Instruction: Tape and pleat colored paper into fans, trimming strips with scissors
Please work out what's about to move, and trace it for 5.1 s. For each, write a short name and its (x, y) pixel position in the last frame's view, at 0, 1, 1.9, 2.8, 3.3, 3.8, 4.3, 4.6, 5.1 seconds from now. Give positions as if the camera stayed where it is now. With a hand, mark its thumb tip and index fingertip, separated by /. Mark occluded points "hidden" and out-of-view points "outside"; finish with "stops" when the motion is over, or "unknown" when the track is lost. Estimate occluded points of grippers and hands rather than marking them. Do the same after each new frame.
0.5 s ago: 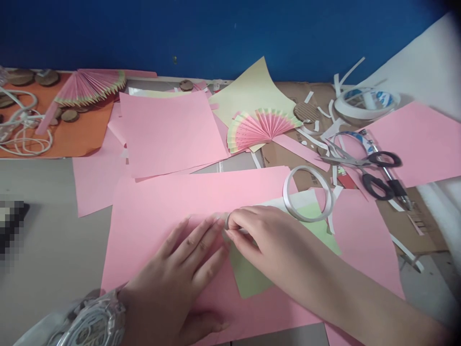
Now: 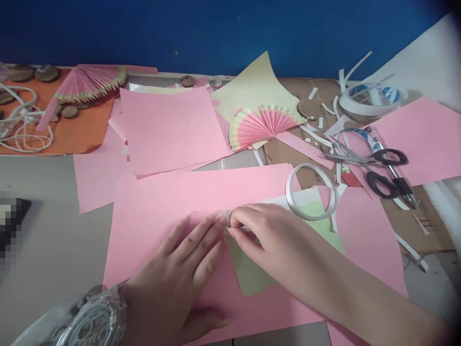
left hand: (230, 312)/(226, 240) (229, 312)/(227, 237) (226, 315)/(226, 237) (215, 261)/(226, 226) (216, 261)/(226, 225) (213, 261)/(224, 225) (219, 270)/(226, 228) (224, 273)/(226, 226) (245, 311)/(229, 229)
right hand: (240, 225)/(251, 241) (239, 224)/(249, 240) (240, 223)/(246, 241) (255, 222)/(282, 242) (253, 223)/(265, 259) (263, 223)/(282, 240) (261, 218)/(278, 233) (260, 214)/(275, 232) (260, 214)/(275, 231)

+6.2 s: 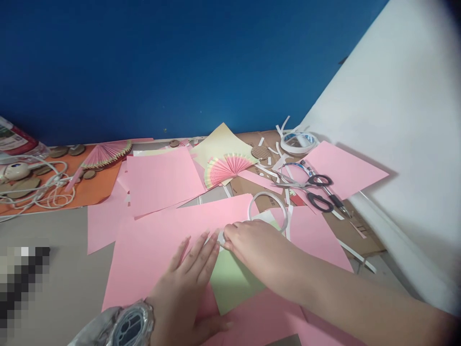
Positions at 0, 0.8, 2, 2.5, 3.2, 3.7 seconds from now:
left hand: (232, 317)/(222, 245) (222, 306)/(218, 246) (229, 321)/(220, 246) (229, 321)/(219, 247) (241, 320)/(234, 241) (242, 315)/(231, 242)
right hand: (233, 243)/(236, 252) (238, 241)/(244, 247) (243, 233)/(255, 240) (243, 234)/(254, 242) (244, 236)/(258, 251) (247, 230)/(266, 242)

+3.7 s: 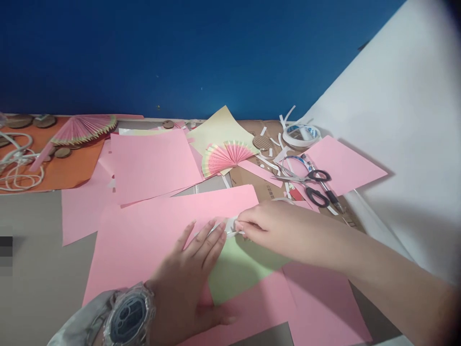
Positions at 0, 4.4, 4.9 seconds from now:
left hand: (237, 307)/(228, 234) (324, 303)/(325, 285) (303, 285)/(298, 277)

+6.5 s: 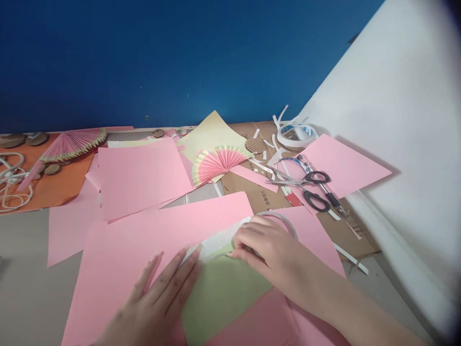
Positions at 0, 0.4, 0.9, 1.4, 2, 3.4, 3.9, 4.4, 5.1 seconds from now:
left hand: (187, 303)/(203, 267) (207, 339)/(206, 269) (212, 340)/(213, 268) (212, 334)/(212, 266) (212, 341)/(207, 267) (236, 335)/(222, 250) (229, 336)/(223, 252) outside/(221, 253) (233, 337)/(223, 251)
right hand: (237, 245)/(248, 261) (231, 246)/(241, 256) (232, 241)/(241, 252) (228, 238)/(237, 251) (232, 238)/(238, 250) (232, 239)/(239, 250) (232, 241)/(237, 252) (244, 230)/(256, 234) (267, 207)/(259, 207)

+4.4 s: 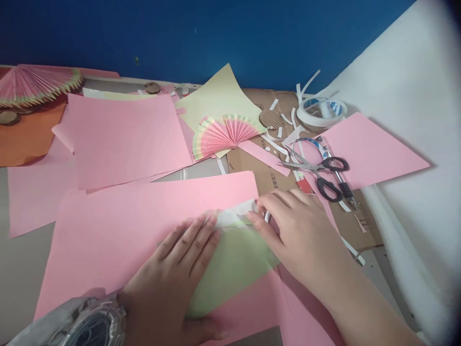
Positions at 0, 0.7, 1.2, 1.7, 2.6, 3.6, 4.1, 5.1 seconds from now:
white tape backing strip: hidden (279, 257) (279, 257) (279, 257) (279, 257) (279, 257) (288, 243) (377, 194)
left hand: (228, 327)/(219, 235) (224, 316)/(221, 233) (205, 259)/(224, 231) (201, 256)/(216, 231) (200, 257)/(217, 230) (201, 257)/(217, 231) (199, 259)/(218, 232) (225, 302)/(220, 233)
right hand: (247, 213)/(259, 218) (283, 190)/(271, 189) (320, 161)/(292, 178) (310, 172)/(287, 182) (294, 190)/(284, 194) (284, 190)/(280, 196) (294, 192)/(276, 185) (370, 199)/(372, 194)

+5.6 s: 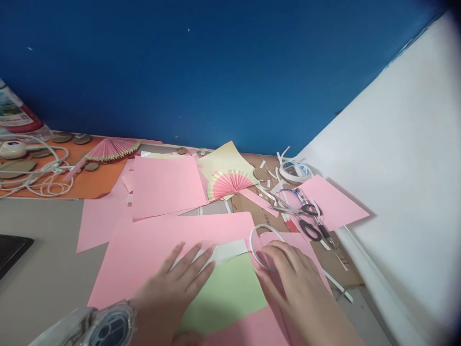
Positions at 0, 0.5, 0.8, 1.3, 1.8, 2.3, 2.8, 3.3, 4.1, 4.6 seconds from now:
thin white tape roll: (268, 247) (262, 238) (257, 235) (255, 230) stops
large pink paper sheet: (181, 283) (183, 285) (175, 288) (171, 283) stops
left hand: (204, 321)/(215, 265) (218, 333)/(212, 263) (212, 335)/(206, 264) (221, 338)/(210, 258) (221, 335)/(212, 261) (219, 335)/(217, 263) stops
right hand: (262, 271)/(259, 261) (263, 252)/(260, 258) (260, 252)/(254, 252) (224, 248)/(228, 254) (227, 246)/(228, 256) (226, 246)/(228, 255) (226, 245)/(228, 254) (228, 240)/(234, 246) (227, 238)/(234, 244) (228, 236)/(230, 232)

